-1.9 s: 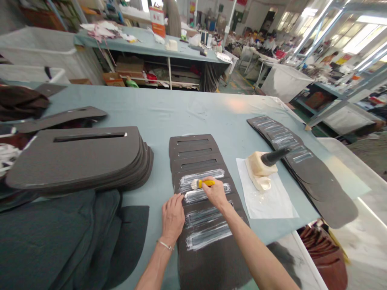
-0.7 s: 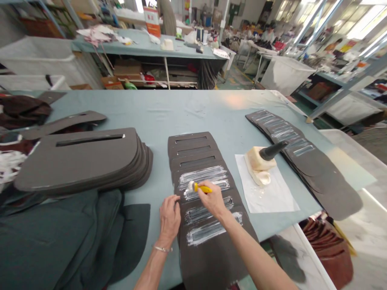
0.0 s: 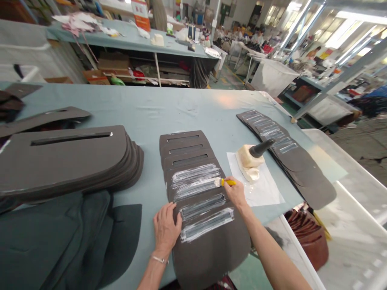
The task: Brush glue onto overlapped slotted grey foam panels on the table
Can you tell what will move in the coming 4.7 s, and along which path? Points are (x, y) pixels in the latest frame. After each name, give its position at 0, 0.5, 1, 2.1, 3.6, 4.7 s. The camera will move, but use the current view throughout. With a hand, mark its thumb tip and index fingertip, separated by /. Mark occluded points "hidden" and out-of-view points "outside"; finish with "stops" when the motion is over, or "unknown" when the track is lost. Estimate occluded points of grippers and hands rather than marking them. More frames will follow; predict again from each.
yellow-handled glue brush: (226, 182) (184, 204) (203, 199) (224, 200) (228, 203) (202, 222)
left hand: (178, 213)/(177, 204) (178, 224)/(179, 213) (179, 223)/(179, 212) (180, 224)/(180, 213) (175, 226)/(175, 213) (180, 250)/(181, 236)
right hand: (226, 180)/(224, 182) (189, 203)/(184, 202) (204, 200)/(200, 200) (229, 200)/(225, 197) (224, 203)/(222, 204) (203, 222)/(200, 221)

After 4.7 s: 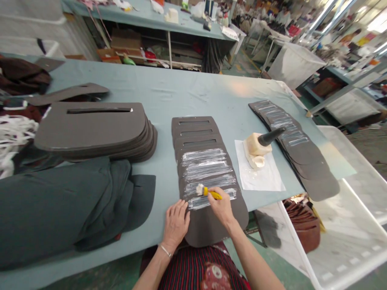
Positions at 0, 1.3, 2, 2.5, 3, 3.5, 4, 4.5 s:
yellow-handled glue brush: (209, 193) (227, 205) (246, 195) (284, 168) (280, 170) (211, 141) (220, 134) (216, 134)
right hand: (210, 192)/(207, 192) (229, 207)/(225, 207) (243, 197)/(240, 197) (285, 168)/(280, 168) (282, 168)/(278, 169) (211, 140)/(209, 141) (217, 134)/(215, 135) (219, 133)/(218, 135)

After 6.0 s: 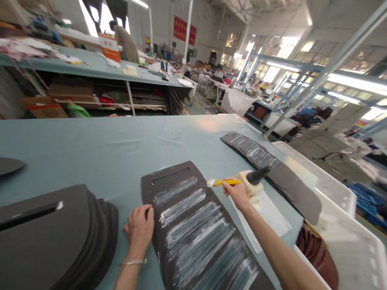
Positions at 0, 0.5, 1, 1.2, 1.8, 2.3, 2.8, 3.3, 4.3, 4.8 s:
yellow-handled glue brush: (223, 182) (278, 207) (271, 207) (224, 185) (179, 168) (181, 166) (152, 168) (187, 158) (152, 166) (151, 176)
right hand: (223, 181)/(223, 181) (278, 203)/(275, 207) (268, 204)/(266, 206) (224, 184)/(224, 185) (180, 167)/(179, 167) (180, 166)/(179, 167) (155, 164)/(155, 164) (186, 157)/(185, 157) (156, 164)/(155, 165) (153, 174)/(151, 174)

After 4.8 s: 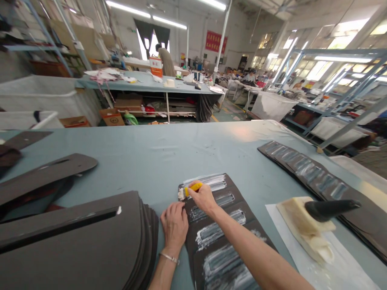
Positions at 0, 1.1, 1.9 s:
yellow-handled glue brush: (190, 190) (223, 188) (239, 184)
left hand: (183, 210)/(186, 204) (184, 212)/(186, 205) (187, 218)/(191, 213)
right hand: (193, 188)/(191, 188) (222, 186)/(221, 187) (239, 185)/(236, 184)

